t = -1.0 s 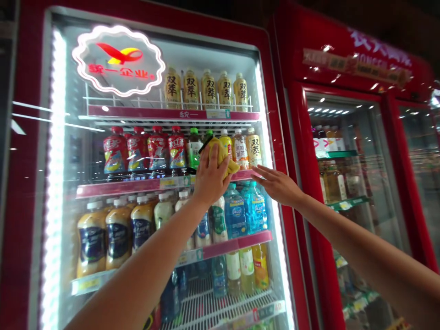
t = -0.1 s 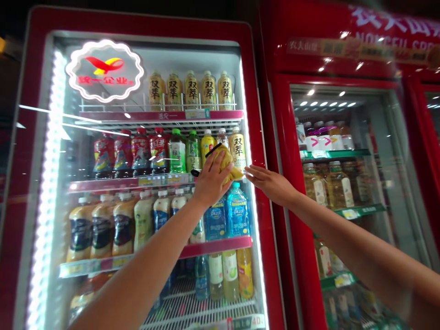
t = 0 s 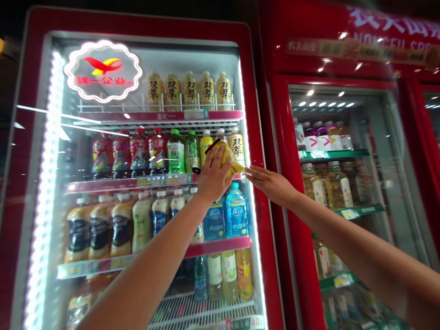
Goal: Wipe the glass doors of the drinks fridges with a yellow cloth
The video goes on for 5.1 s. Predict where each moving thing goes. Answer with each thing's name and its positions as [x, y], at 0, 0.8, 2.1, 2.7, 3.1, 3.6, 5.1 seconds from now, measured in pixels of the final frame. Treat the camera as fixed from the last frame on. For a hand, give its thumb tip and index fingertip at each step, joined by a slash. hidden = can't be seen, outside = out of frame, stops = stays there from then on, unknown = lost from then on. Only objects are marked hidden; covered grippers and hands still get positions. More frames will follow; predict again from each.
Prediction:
yellow cloth with black trim: [223, 159] [243, 164] [229, 151] [255, 145] [258, 139] [235, 131] [189, 142]
left hand: [231, 174]/[232, 160] [248, 177]/[250, 158] [233, 161]/[235, 146] [257, 154]/[262, 140] [261, 150]/[266, 136] [242, 142]/[243, 127] [199, 156]/[201, 137]
right hand: [256, 183]/[243, 178] [271, 185]/[258, 179] [269, 185]/[258, 178] [268, 194]/[257, 186] [269, 197]/[258, 188] [270, 196]/[258, 187] [240, 157]/[231, 144]

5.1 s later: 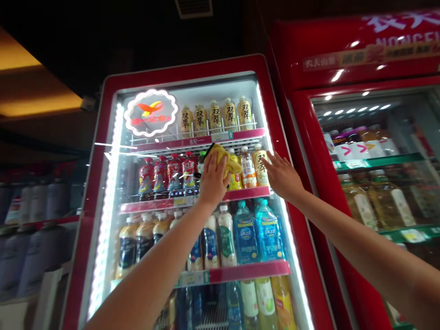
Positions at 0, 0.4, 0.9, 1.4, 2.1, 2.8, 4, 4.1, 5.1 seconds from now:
yellow cloth with black trim: [221, 160] [207, 162] [190, 166] [172, 173] [165, 186] [147, 186] [100, 194] [100, 195] [125, 179]
left hand: [230, 173]/[231, 156] [216, 175]/[215, 158] [198, 178]/[195, 162] [182, 184]/[179, 168] [169, 197]/[167, 181] [150, 198]/[151, 183] [107, 200]/[104, 187] [107, 199]/[105, 187] [129, 186]/[131, 173]
right hand: [270, 171]/[259, 159] [249, 177]/[237, 165] [238, 184]/[227, 171] [222, 189]/[209, 178] [207, 192]/[197, 181] [180, 201]/[171, 191] [162, 212]/[152, 200] [157, 208]/[147, 197] [160, 185]/[153, 177]

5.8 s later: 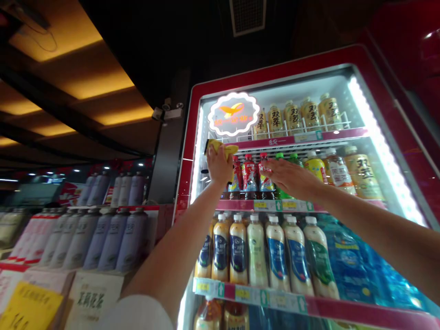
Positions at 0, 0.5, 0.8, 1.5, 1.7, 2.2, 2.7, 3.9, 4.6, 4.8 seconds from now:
yellow cloth with black trim: [220, 151] [236, 152] [261, 164] [255, 142] [287, 144] [302, 139] [313, 130] [379, 140] [394, 130] [404, 127]
left hand: [230, 157]/[227, 147] [245, 158]/[242, 146] [261, 172]/[262, 158] [266, 149]/[261, 137] [290, 157]/[290, 142] [308, 152]/[306, 136] [324, 143]/[322, 127] [385, 151]/[390, 135] [406, 141]/[410, 127] [404, 140]/[407, 127]
right hand: [272, 179]/[258, 173] [300, 181]/[281, 177] [307, 183]/[289, 177] [328, 180]/[308, 173] [332, 180]/[312, 172] [358, 172]/[338, 160] [374, 171]/[350, 164] outside/[402, 176] outside/[417, 191] outside/[418, 193]

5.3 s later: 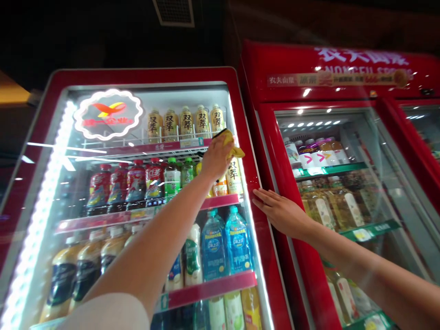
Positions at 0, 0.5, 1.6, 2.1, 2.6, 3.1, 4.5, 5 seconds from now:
yellow cloth with black trim: [228, 146] [198, 152] [115, 165] [73, 180] [35, 197] [21, 218] [36, 322] outside
left hand: [230, 158]/[231, 146] [203, 164]/[203, 152] [126, 172]/[124, 159] [88, 188]/[87, 175] [48, 200]/[47, 189] [26, 227]/[33, 211] outside/[39, 313] outside
right hand: [268, 210]/[250, 201] [241, 200]/[228, 190] [158, 201]/[143, 187] [132, 213]/[118, 203] [92, 233]/[82, 223] [62, 252]/[63, 240] [80, 290]/[73, 280] outside

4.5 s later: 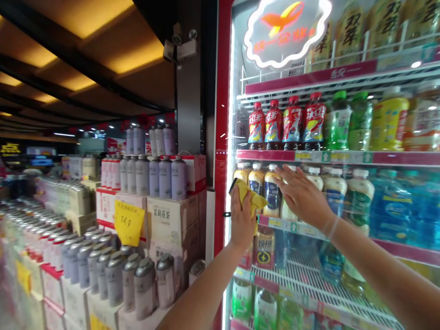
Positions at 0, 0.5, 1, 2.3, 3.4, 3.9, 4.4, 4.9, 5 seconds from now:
yellow cloth with black trim: [248, 197] [244, 256] [212, 246] [214, 270] hidden outside [143, 319] hidden hidden
red-framed glass fridge door with glowing logo: [323, 209] [323, 209] [323, 209] [298, 234] [314, 236] [325, 270] [324, 305] [321, 295] [324, 297]
left hand: [250, 210]/[251, 193] [238, 269]/[246, 254] [209, 264]/[215, 241] [212, 278]/[211, 251] unknown
right hand: [284, 189]/[271, 180] [284, 227]/[269, 216] [255, 237]/[243, 227] [203, 213]/[207, 228] [196, 222]/[201, 237] [155, 283]/[169, 301] outside unknown

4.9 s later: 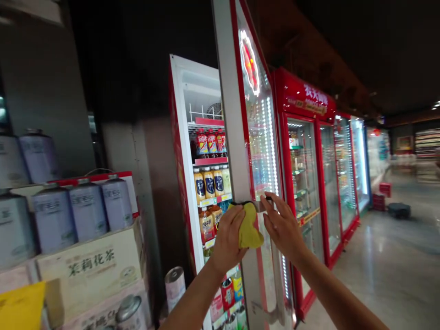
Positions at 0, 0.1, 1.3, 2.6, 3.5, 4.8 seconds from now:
yellow cloth with black trim: [247, 225] [249, 196] [295, 146] [303, 31] [320, 19] [309, 47]
red-framed glass fridge door with glowing logo: [261, 188] [261, 188] [286, 196] [292, 181] [305, 181] [299, 180]
left hand: [253, 239]/[246, 210] [251, 212]/[250, 188] [304, 165]/[309, 133] [313, 48]/[310, 16] [326, 35]/[332, 4] [309, 56]/[308, 23]
right hand: [267, 215]/[259, 196] [272, 215]/[264, 197] [323, 210]/[304, 196] [291, 122]/[290, 97] [310, 121]/[303, 101] [318, 57]/[303, 38]

